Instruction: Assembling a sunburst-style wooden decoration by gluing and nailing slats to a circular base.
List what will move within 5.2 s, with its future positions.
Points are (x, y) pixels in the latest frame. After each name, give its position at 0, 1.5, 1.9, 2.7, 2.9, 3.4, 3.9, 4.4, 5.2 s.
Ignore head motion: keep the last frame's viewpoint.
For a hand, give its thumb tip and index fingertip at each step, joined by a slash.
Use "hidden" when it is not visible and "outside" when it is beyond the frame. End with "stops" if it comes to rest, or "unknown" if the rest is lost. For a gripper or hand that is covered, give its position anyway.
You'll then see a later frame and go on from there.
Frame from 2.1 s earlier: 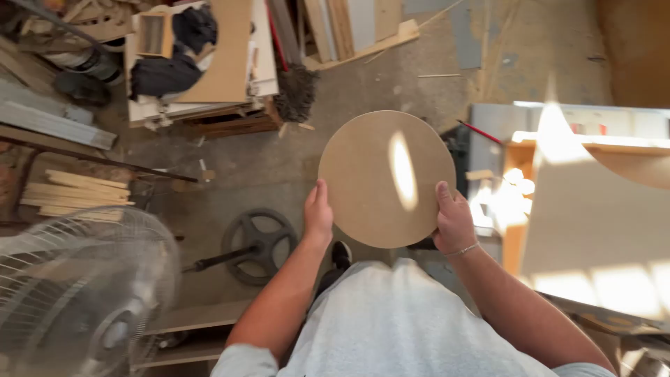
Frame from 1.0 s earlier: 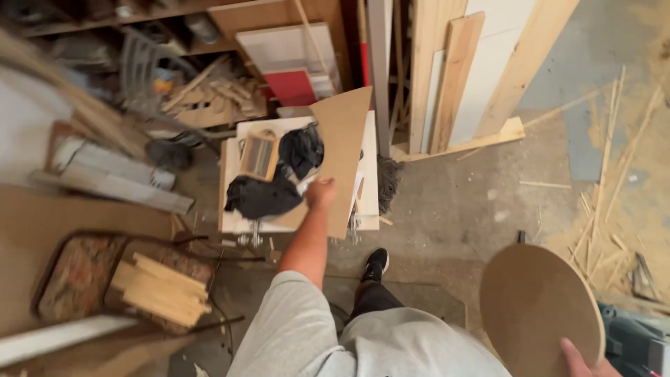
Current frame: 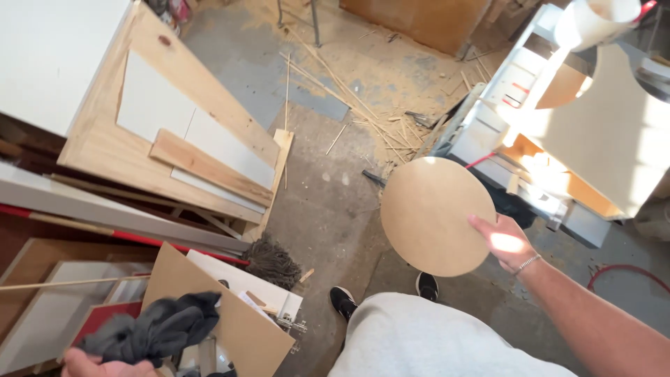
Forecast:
round MDF disc: (438, 217) outside outside outside outside outside outside outside outside
dark gray cloth: (157, 329) outside outside outside outside outside outside outside outside
left hand: (142, 364)/(106, 359) outside outside outside outside outside outside outside outside
right hand: (469, 218)/(465, 220) outside outside outside outside outside outside outside outside

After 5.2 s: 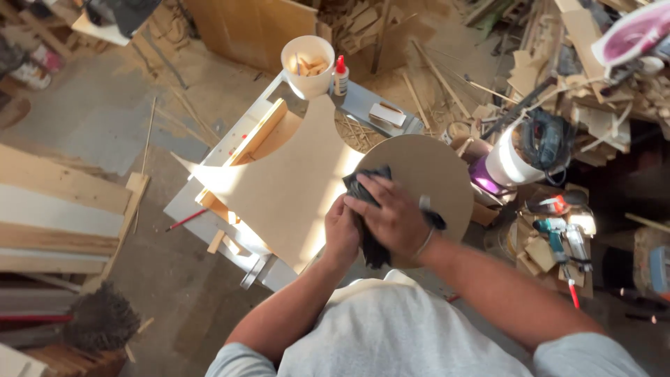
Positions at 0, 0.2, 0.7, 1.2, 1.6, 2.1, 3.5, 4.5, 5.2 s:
round MDF disc: (415, 197) (408, 210) (410, 213) (438, 243) (445, 242) (420, 221) (307, 188) (302, 191) (291, 201)
dark gray cloth: (372, 215) (405, 165) (449, 179) (431, 200) (433, 199) (461, 206) (334, 152) (324, 231) (295, 142)
left hand: (347, 194)/(357, 196) (350, 200)/(362, 202) (352, 201)/(360, 211) (388, 216)/(391, 230) (429, 206)/(415, 218) (387, 215)/(393, 230) (278, 225)/(251, 232) (275, 216)/(262, 233) (267, 226)/(254, 240)
right hand: (362, 201)/(348, 192) (407, 150)/(405, 129) (441, 171)/(443, 152) (431, 183)/(431, 159) (432, 176)/(432, 156) (470, 226)/(473, 223) (338, 168)/(340, 155) (326, 213)/(313, 216) (297, 110)/(296, 100)

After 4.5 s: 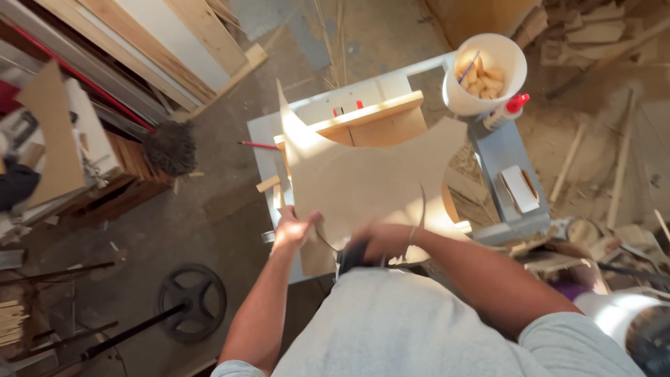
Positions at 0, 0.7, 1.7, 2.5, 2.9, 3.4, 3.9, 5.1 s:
round MDF disc: (367, 199) (353, 197) stops
dark gray cloth: (356, 254) (397, 149) hidden (396, 147) stops
white plastic tub: (485, 73) (485, 73) (411, 154) (367, 217) (372, 219) (380, 219) stops
blue pen: (468, 67) (468, 67) (381, 152) (285, 166) (247, 172) hidden hidden hidden
pile of short wooden slats: (484, 81) (484, 81) (403, 153) (356, 219) (344, 221) stops
left hand: (323, 212)/(304, 213) (310, 218)/(293, 217) (311, 218)/(287, 196) (354, 226)/(348, 233) (232, 183)/(240, 175) (273, 157)/(277, 153) (262, 160)/(267, 166) (336, 222)/(335, 200)
right hand: (367, 251)/(353, 245) (423, 124)/(431, 112) (420, 195)/(425, 202) (384, 261)/(384, 253) (387, 263)/(389, 259) (387, 262)/(386, 257) (386, 265)/(386, 256) (351, 226)/(371, 206)

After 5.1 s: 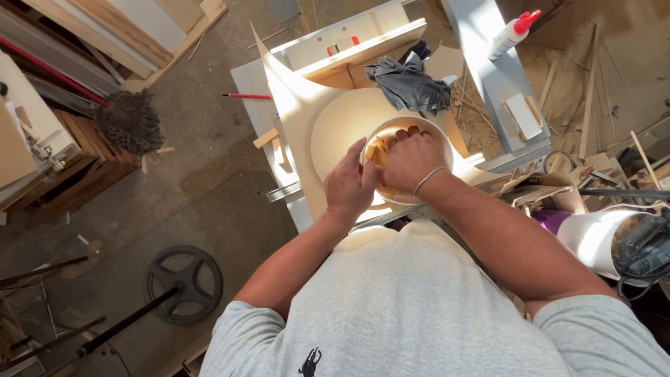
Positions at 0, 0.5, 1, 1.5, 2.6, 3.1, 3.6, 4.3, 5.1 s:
dark gray cloth: (409, 84) (409, 84) (409, 84) (409, 84) outside (492, 6) (477, 15) stops
white plastic tub: (407, 160) (406, 161) (406, 160) (412, 177) stops
handful of short wooden slats: hidden hidden hidden hidden hidden hidden hidden (401, 128) (365, 65)
pile of short wooden slats: (383, 154) (383, 154) (383, 154) (388, 178) (395, 169) stops
left hand: (370, 164)/(364, 141) (366, 163)/(364, 144) (368, 165)/(364, 145) (365, 170)/(356, 158) outside (490, 24)/(497, 2) (370, 87)/(365, 73) (322, 166)/(316, 159) (381, 202)/(354, 176)
right hand: (378, 170)/(394, 147) (379, 178)/(394, 151) (373, 181)/(387, 151) (384, 201)/(384, 171) (411, 189)/(399, 166) (419, 180)/(414, 174) (422, 169)/(423, 172) (408, 152)/(399, 128) (366, 70)/(350, 51)

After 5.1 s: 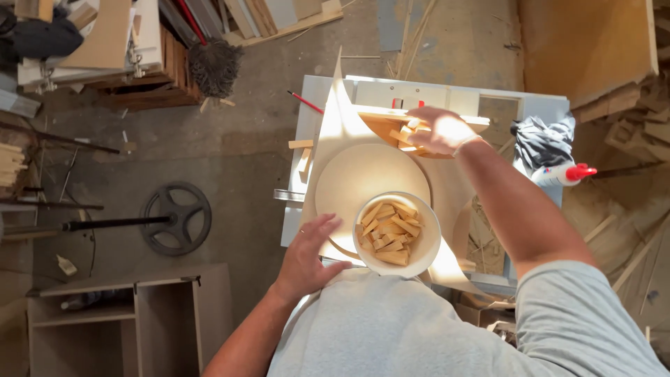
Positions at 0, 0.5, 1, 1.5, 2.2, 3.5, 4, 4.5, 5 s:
white plastic tub: (397, 234) (414, 219) (456, 173) (456, 156) (453, 137) (369, 204) stops
pile of short wooden slats: (388, 231) (411, 226) hidden hidden hidden (418, 139) stops
left hand: (351, 260)/(342, 224) (385, 255)/(375, 241) (420, 157)/(414, 167) (417, 133)/(413, 145) (407, 117)/(409, 126) (330, 208)/(327, 187) (337, 238)/(334, 199) (346, 241)/(336, 200) (343, 237)/(336, 199)
right hand: (410, 139)/(407, 117) (455, 219)/(443, 217) (509, 183)/(474, 173) (513, 156)/(476, 160) (496, 147)/(493, 140) (415, 213)/(421, 201) (413, 228)/(421, 210) (398, 235)/(407, 218) (407, 231)/(405, 220)

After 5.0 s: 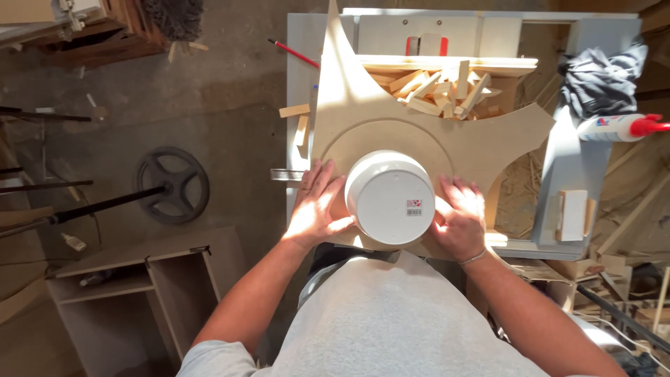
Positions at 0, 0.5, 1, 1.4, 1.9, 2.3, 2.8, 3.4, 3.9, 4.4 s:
short wooden slat: hidden hidden (475, 153) (451, 214) (449, 232) (435, 257) (418, 246) (417, 254) (417, 254) hidden
short wooden slat: hidden hidden hidden hidden hidden hidden hidden (481, 96) (469, 167) (401, 245)
left hand: (356, 221)/(345, 180) (354, 233)/(340, 181) (333, 231)/(311, 200) (402, 234)/(379, 192) (410, 229)/(392, 189) (410, 229)/(392, 190) (404, 257)/(372, 214) (377, 270)/(355, 241) (350, 268)/(331, 245) (362, 260)/(353, 253)
right hand: (429, 208)/(427, 196) (422, 114)/(431, 109) (460, 156)/(467, 130) (451, 207)/(459, 202) (436, 220)/(444, 219) (443, 240)/(439, 236) (421, 234)/(429, 227) (441, 130)/(457, 106) (475, 179)/(486, 185) (408, 255)/(413, 247)

